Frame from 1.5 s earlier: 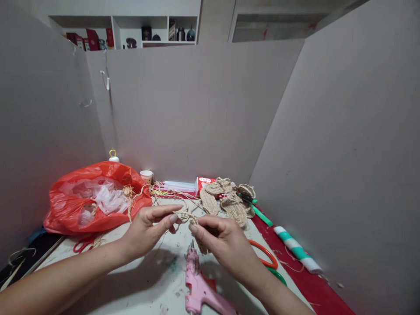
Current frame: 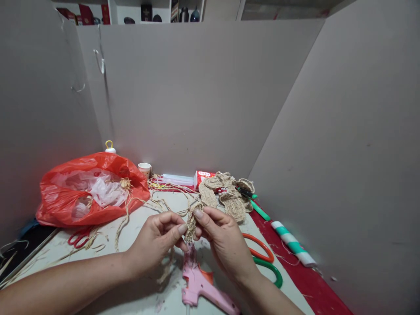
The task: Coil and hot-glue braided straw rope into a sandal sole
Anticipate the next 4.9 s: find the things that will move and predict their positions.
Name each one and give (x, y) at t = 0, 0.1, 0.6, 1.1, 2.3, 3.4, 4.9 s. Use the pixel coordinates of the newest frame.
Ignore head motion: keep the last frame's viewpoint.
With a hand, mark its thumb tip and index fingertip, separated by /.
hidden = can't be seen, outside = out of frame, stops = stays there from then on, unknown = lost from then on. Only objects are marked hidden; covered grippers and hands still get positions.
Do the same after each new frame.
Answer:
braided straw rope coil: (192, 221) (192, 221) (192, 219) (193, 219) (194, 231) (185, 240) (171, 212)
left hand: (189, 226)/(187, 232) (190, 226)/(188, 230) (190, 230)/(192, 231) (191, 230)/(189, 229) (187, 242)/(192, 247) (159, 191)/(160, 193) (173, 220)/(174, 216)
right hand: (195, 210)/(197, 226) (195, 210)/(197, 225) (196, 209)/(200, 225) (202, 206)/(199, 217) (193, 234)/(185, 224) (180, 237)/(191, 249) (178, 227)/(180, 221)

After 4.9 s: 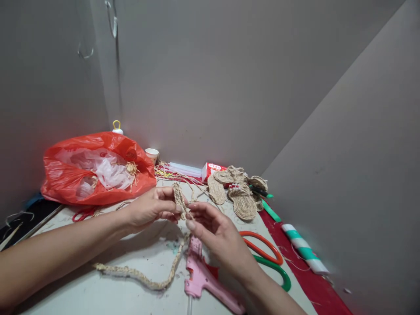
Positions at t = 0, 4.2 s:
braided straw rope coil: (181, 203) (159, 235)
left hand: (184, 212)/(185, 207) (162, 225)/(160, 219)

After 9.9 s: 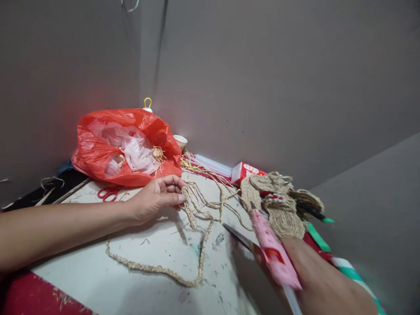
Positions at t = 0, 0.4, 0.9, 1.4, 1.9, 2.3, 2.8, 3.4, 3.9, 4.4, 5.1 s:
braided straw rope coil: (188, 208) (192, 219) (196, 226) (196, 228) (199, 225) (198, 225) (194, 229) (194, 234) (196, 239) (205, 235) (205, 233)
left hand: (190, 200)/(184, 190) (192, 209)/(187, 195) (195, 217)/(190, 193) (197, 220)/(192, 197) (199, 221)/(195, 199) (202, 231)/(198, 207) (198, 227)/(196, 210) (194, 233)/(196, 215) (196, 235)/(197, 219) (206, 240)/(201, 230) (209, 241)/(202, 230)
right hand: (270, 254)/(273, 259) (272, 252)/(270, 241) (210, 234)/(203, 229) (208, 244)/(202, 236) (204, 239)/(201, 231) (202, 239)/(200, 232) (198, 243)/(193, 233) (197, 243)/(194, 242) (198, 244)/(197, 244) (207, 242)/(208, 239) (207, 240)/(208, 240)

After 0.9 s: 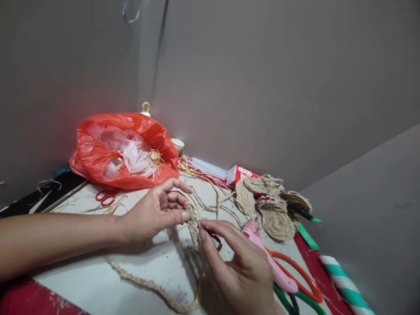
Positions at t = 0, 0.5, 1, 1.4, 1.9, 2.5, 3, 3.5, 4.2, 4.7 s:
braided straw rope coil: (194, 227) (194, 228) (197, 225) (196, 226) (192, 229) (191, 235) (193, 240) (202, 235) (202, 233) (196, 222)
left hand: (192, 218)/(188, 195) (195, 220)/(190, 198) (197, 222)/(192, 201) (199, 231)/(196, 208) (195, 227)/(194, 211) (191, 234)/(193, 216) (193, 236)/(194, 220) (203, 240)/(199, 231) (205, 241)/(199, 230) (198, 220)/(190, 217)
right hand: (206, 234)/(201, 229) (204, 244)/(199, 236) (201, 239)/(198, 232) (199, 239)/(197, 232) (196, 243)/(191, 234) (195, 243)/(191, 242) (195, 245)/(194, 245) (204, 243)/(205, 239) (203, 241)/(205, 240) (199, 243)/(199, 222)

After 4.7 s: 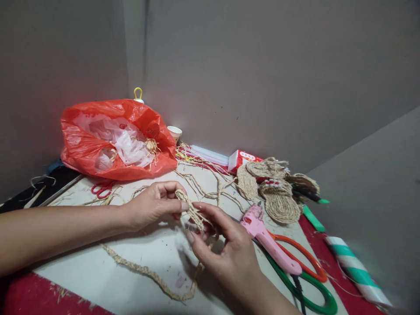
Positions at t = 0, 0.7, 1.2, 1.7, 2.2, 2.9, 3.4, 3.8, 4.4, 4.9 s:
braided straw rope coil: (192, 210) (189, 205) (190, 209) (182, 215) (183, 214) (180, 222) (177, 222) (180, 221) (183, 219) (184, 220)
left hand: (193, 207)/(185, 204) (191, 201)/(180, 198) (184, 204)/(186, 200) (186, 224)/(187, 224) (186, 219)/(186, 222) (188, 218)/(184, 218) (184, 208)/(178, 216) (184, 214)/(182, 217) stops
right hand: (195, 230)/(194, 209) (201, 220)/(201, 211) (202, 222)/(198, 213) (194, 224)/(187, 220) (198, 222)/(194, 213) (194, 227)/(189, 222) (196, 227)/(191, 223) (199, 225)/(194, 221) stops

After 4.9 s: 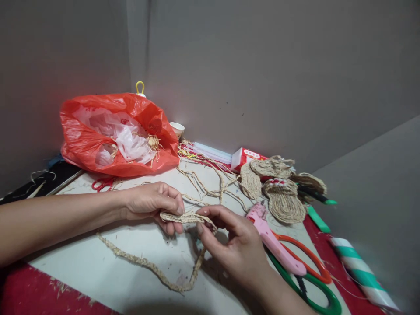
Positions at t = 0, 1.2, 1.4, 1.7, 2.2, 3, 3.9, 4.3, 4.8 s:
braided straw rope coil: (186, 218) (196, 202) (195, 203) (193, 207) (191, 213) (189, 217) (191, 218) (188, 220) (190, 226)
left hand: (183, 214)/(183, 215) (194, 202)/(189, 202) (195, 205)/(187, 204) (194, 210)/(188, 207) (194, 220)/(189, 214) (196, 227)/(187, 222) (200, 228)/(188, 220) (193, 221)/(189, 220) (192, 227)/(190, 229)
right hand: (203, 224)/(199, 219) (202, 212)/(204, 209) (200, 215)/(202, 209) (209, 222)/(204, 206) (204, 219)/(200, 220) (200, 221)/(198, 226) (199, 234)/(193, 223) (195, 236)/(190, 223) (194, 240)/(190, 237)

